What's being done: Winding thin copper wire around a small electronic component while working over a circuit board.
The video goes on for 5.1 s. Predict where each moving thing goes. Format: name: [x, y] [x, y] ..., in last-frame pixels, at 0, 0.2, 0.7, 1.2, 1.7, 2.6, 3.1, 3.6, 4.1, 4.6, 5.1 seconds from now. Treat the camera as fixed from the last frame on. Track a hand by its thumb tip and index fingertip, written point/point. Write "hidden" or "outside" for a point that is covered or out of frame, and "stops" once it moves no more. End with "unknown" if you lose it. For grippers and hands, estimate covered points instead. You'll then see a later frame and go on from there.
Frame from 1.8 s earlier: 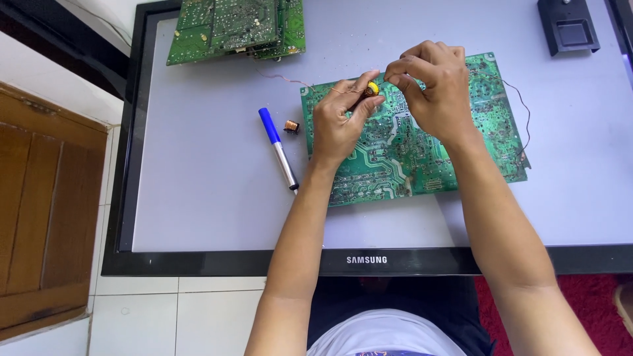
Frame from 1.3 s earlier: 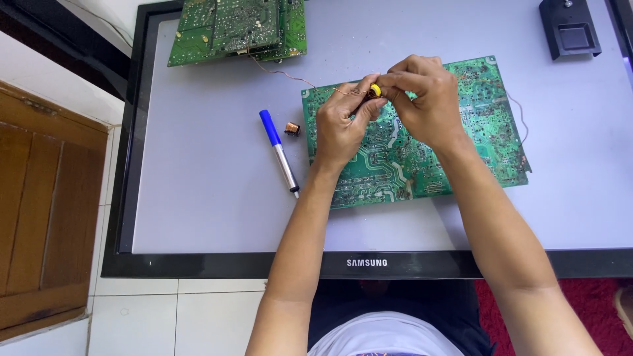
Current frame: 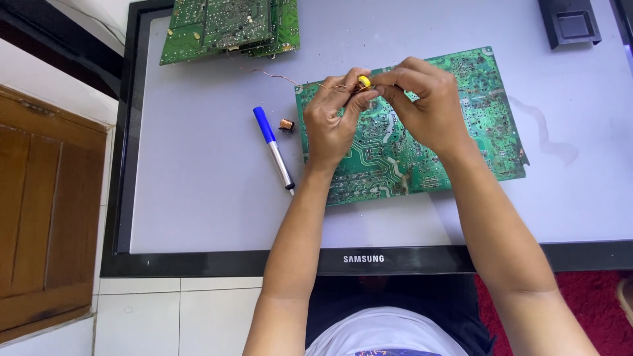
yellow toroidal inductor core: [362, 83] [353, 79] [368, 84] [365, 81] [364, 83] [365, 84] [341, 73] [367, 82] [356, 78] [365, 83] [360, 80]
thin copper wire: [376, 86] [385, 78] [379, 87] [390, 80] [378, 84] [394, 77] [388, 69] [379, 86] [407, 69] [377, 81] [357, 67]
left hand: [372, 93]/[367, 72] [364, 90]/[356, 67] [377, 97]/[374, 83] [376, 92]/[370, 69] [376, 93]/[369, 73] [376, 95]/[366, 74] [350, 81]/[342, 64] [379, 90]/[369, 75] [367, 89]/[358, 73] [375, 92]/[368, 74] [362, 92]/[360, 78]
right hand: [377, 85]/[372, 82] [391, 78]/[385, 78] [381, 82]/[375, 83] [399, 73]/[393, 77] [382, 80]/[379, 82] [418, 77]/[396, 77] [401, 80]/[397, 73] [380, 88]/[376, 93] [419, 72]/[412, 71] [383, 81]/[374, 80] [352, 107]/[349, 87]

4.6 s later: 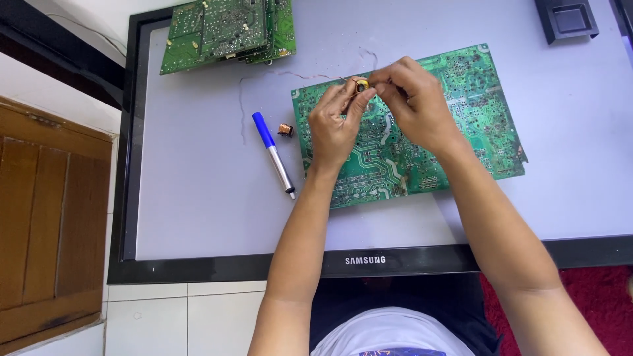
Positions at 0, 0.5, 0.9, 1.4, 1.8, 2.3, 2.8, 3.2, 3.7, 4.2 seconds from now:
yellow toroidal inductor core: [361, 86] [356, 84] [360, 86] [355, 86] [357, 85] [347, 81] [351, 83] [338, 80] [336, 90] [348, 87]
thin copper wire: [373, 84] [351, 72] [346, 71] [354, 68] [357, 69] [372, 58] [369, 54] [368, 40] [403, 62] [389, 65]
left hand: [371, 95]/[364, 78] [358, 96]/[355, 81] [357, 99]/[356, 85] [361, 96]/[358, 86] [366, 95]/[360, 84] [355, 89]/[347, 73] [362, 91]/[351, 70] [345, 86]/[341, 69] [335, 96]/[341, 81] [352, 93]/[352, 71]
right hand: [378, 84]/[370, 84] [349, 111]/[345, 92] [338, 118]/[332, 106] [327, 122]/[333, 113] [335, 121]/[333, 118] [391, 82]/[394, 79] [412, 79]/[394, 78] [432, 58]/[415, 62] [481, 34]/[478, 31] [453, 56]/[452, 15]

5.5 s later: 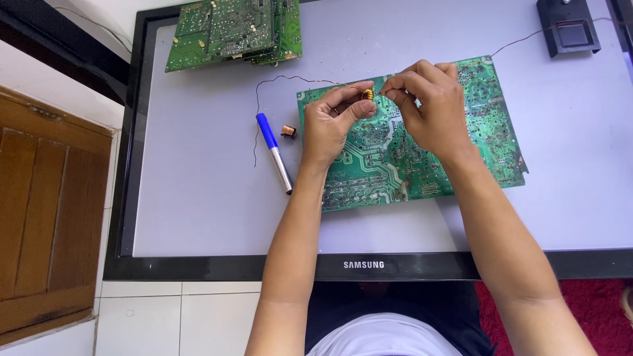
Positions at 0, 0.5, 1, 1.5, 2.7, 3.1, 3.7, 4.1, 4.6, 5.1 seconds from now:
yellow toroidal inductor core: [368, 95] [370, 96] [360, 90] [365, 94] [368, 98] [355, 86] [366, 90] [358, 87] [357, 85] [352, 84]
thin copper wire: [381, 93] [377, 98] [381, 91] [382, 95] [377, 97] [390, 86] [375, 93] [381, 86] [369, 85] [361, 67]
left hand: [373, 104]/[370, 85] [374, 106]/[372, 91] [363, 99]/[363, 85] [367, 101]/[370, 94] [376, 107]/[369, 90] [361, 94]/[355, 80] [369, 97]/[363, 80] [363, 97]/[358, 76] [359, 90]/[354, 72] [357, 92]/[351, 71]
right hand: [388, 88]/[385, 89] [380, 93]/[380, 97] [383, 89]/[385, 90] [389, 87]/[386, 94] [372, 98]/[375, 101] [395, 86]/[400, 87] [376, 94]/[378, 96] [396, 79]/[396, 87] [375, 90]/[373, 86] [394, 79]/[395, 83]

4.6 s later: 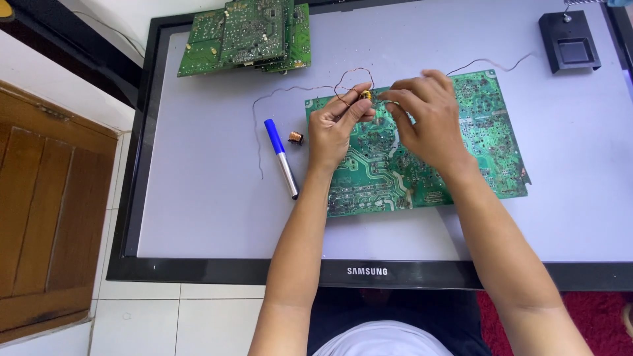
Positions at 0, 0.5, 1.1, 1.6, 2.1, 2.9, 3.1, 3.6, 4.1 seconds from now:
yellow toroidal inductor core: [366, 96] [361, 95] [377, 104] [374, 103] [384, 105] [370, 98] [371, 99] [374, 102] [377, 104]
thin copper wire: [378, 96] [370, 79] [387, 96] [363, 70] [370, 72] [356, 76] [350, 78] [356, 79] [381, 120]
left hand: [368, 101]/[364, 83] [366, 102]/[361, 82] [386, 111]/[377, 89] [378, 112]/[378, 96] [380, 117]/[390, 111] [373, 115]/[372, 98] [374, 114]/[377, 111] [364, 138]/[374, 106] [385, 113]/[379, 91]
right hand: [383, 101]/[381, 97] [402, 91]/[403, 95] [393, 111]/[390, 98] [348, 132]/[345, 112] [352, 120]/[357, 116] [343, 156]/[336, 121] [351, 128]/[351, 108] [343, 139]/[346, 136] [379, 155]/[378, 157]

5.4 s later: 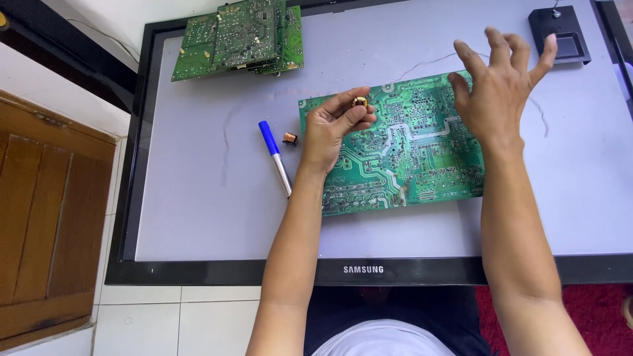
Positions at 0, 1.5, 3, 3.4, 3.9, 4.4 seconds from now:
yellow toroidal inductor core: [360, 103] [372, 115] [355, 101] [365, 104] stops
thin copper wire: [401, 77] [380, 111] [389, 95] [386, 96] [380, 102] [376, 104]
left hand: [363, 109]/[364, 90] [372, 119]/[372, 104] [350, 103]/[357, 94] [358, 109]/[363, 90] [371, 112]/[368, 90] [365, 111]/[369, 93]
right hand: [453, 73]/[455, 47] [374, 110]/[375, 108] [394, 91]/[398, 96] [390, 88]/[388, 97] [382, 100]/[381, 101] [380, 104]/[378, 104]

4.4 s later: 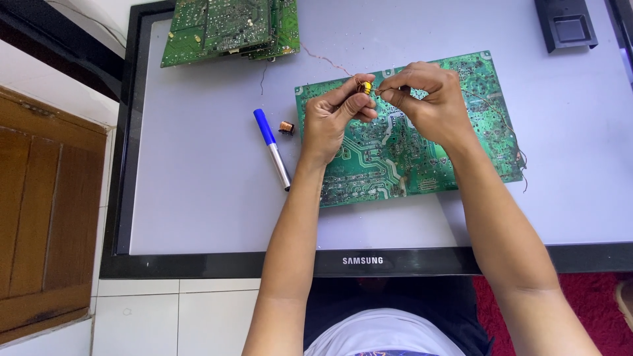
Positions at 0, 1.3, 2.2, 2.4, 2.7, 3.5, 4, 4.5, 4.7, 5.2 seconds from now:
yellow toroidal inductor core: [365, 88] [361, 81] [354, 85] [356, 84] [372, 90] [344, 84] [339, 86] [353, 89] [351, 91] [357, 98]
thin copper wire: [377, 91] [370, 87] [356, 70] [354, 64] [374, 69] [343, 61] [318, 58] [338, 61] [335, 77] [348, 74]
left hand: [365, 97]/[370, 78] [364, 88]/[363, 69] [354, 91]/[352, 72] [357, 89]/[355, 70] [381, 97]/[373, 75] [345, 91]/[341, 73] [332, 90]/[343, 77] [349, 95]/[359, 85] [351, 96]/[357, 85] [349, 99]/[365, 92]
right hand: [381, 91]/[379, 91] [374, 88]/[392, 78] [386, 95]/[378, 88] [404, 90]/[395, 92] [380, 91]/[378, 91] [400, 90]/[386, 85] [397, 98]/[386, 99] [415, 67]/[388, 58] [373, 86]/[375, 77] [384, 92]/[373, 96]

